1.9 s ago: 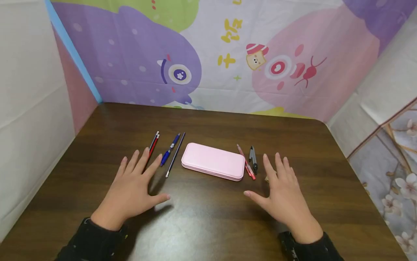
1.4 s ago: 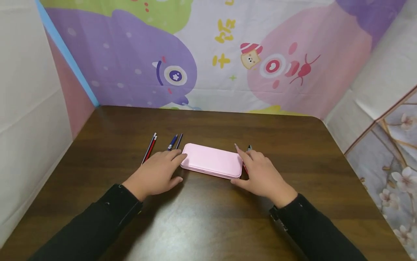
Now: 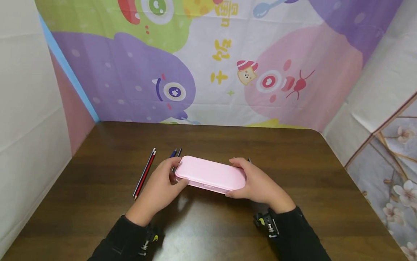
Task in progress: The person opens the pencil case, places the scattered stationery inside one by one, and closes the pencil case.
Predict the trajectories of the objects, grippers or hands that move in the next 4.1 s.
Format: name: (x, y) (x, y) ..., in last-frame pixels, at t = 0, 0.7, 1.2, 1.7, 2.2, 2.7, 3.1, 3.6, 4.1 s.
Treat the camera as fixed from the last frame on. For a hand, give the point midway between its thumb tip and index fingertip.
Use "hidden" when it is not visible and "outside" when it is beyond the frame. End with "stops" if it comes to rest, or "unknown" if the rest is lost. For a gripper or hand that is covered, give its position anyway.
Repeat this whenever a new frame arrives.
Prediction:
pink pencil case: (210, 175) (200, 182) (196, 181) (201, 181) (205, 184) (206, 187) (204, 186) (200, 184) (200, 178)
left hand: (184, 168) (177, 176) (177, 179) (182, 181) (186, 184) (187, 186) (184, 184) (180, 182) (175, 178)
right hand: (225, 175) (218, 184) (209, 185) (205, 191) (200, 192) (198, 191) (196, 190) (205, 183) (219, 170)

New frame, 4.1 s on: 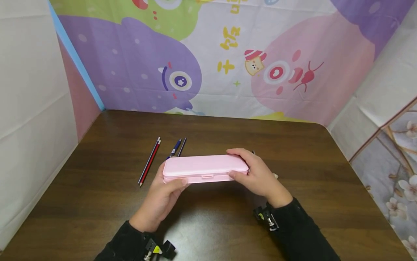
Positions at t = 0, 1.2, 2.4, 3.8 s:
pink pencil case: (205, 168) (208, 169) (213, 183) (214, 186)
left hand: (181, 167) (183, 168) (190, 187) (188, 196)
right hand: (225, 161) (226, 162) (233, 160) (239, 163)

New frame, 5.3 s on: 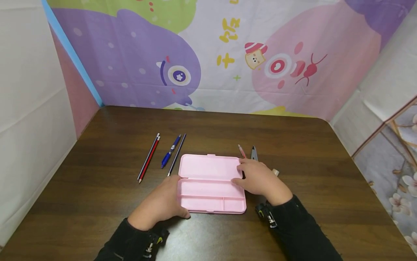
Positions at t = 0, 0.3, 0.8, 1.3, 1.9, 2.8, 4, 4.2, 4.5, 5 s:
beige eraser: (276, 173) (276, 173) (276, 173) (276, 173) (276, 173) (276, 173) (269, 172) (268, 172) (267, 172) (245, 180)
right hand: (231, 174) (231, 174) (231, 175) (232, 169) (235, 167) (274, 170) (264, 171) (264, 171) (263, 171) (242, 181)

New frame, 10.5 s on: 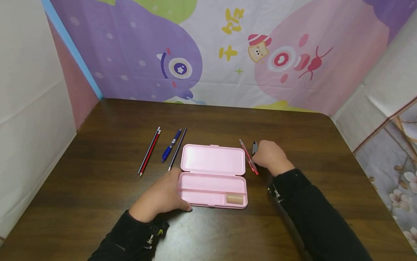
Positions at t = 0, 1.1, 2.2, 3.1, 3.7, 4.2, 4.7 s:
gray drawing compass: (255, 149) (259, 148) (210, 172) (200, 194) (198, 196) stops
right hand: (253, 158) (256, 154) (216, 174) (206, 193) stops

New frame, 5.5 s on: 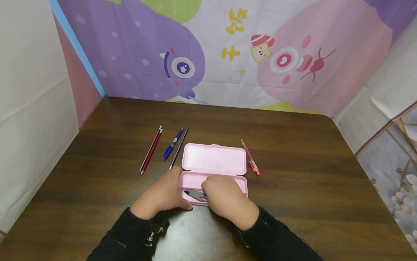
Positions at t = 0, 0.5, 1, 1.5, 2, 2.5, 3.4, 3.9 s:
red pen: (250, 157) (250, 157) (250, 157) (250, 157) (250, 157) (250, 157) (247, 146) (247, 141)
right hand: (205, 191) (206, 191) (207, 191) (222, 173) (249, 149) (249, 153) (248, 156) (247, 151)

